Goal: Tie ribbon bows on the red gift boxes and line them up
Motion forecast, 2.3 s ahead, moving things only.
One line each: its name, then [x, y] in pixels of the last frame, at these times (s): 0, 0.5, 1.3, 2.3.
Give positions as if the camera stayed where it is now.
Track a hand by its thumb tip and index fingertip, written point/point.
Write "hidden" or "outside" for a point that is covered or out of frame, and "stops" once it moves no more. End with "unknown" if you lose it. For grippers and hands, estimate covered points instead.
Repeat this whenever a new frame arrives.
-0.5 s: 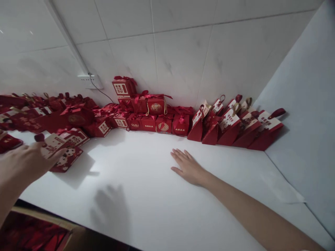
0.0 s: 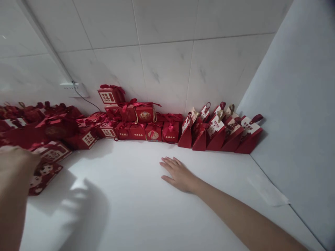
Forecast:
red gift box with cartoon couple and cream top: hidden hidden [189, 171] [168, 142]
right hand: [163, 177]/[160, 163] [158, 180]/[161, 150] [198, 153]/[200, 160] [179, 146]/[193, 118]

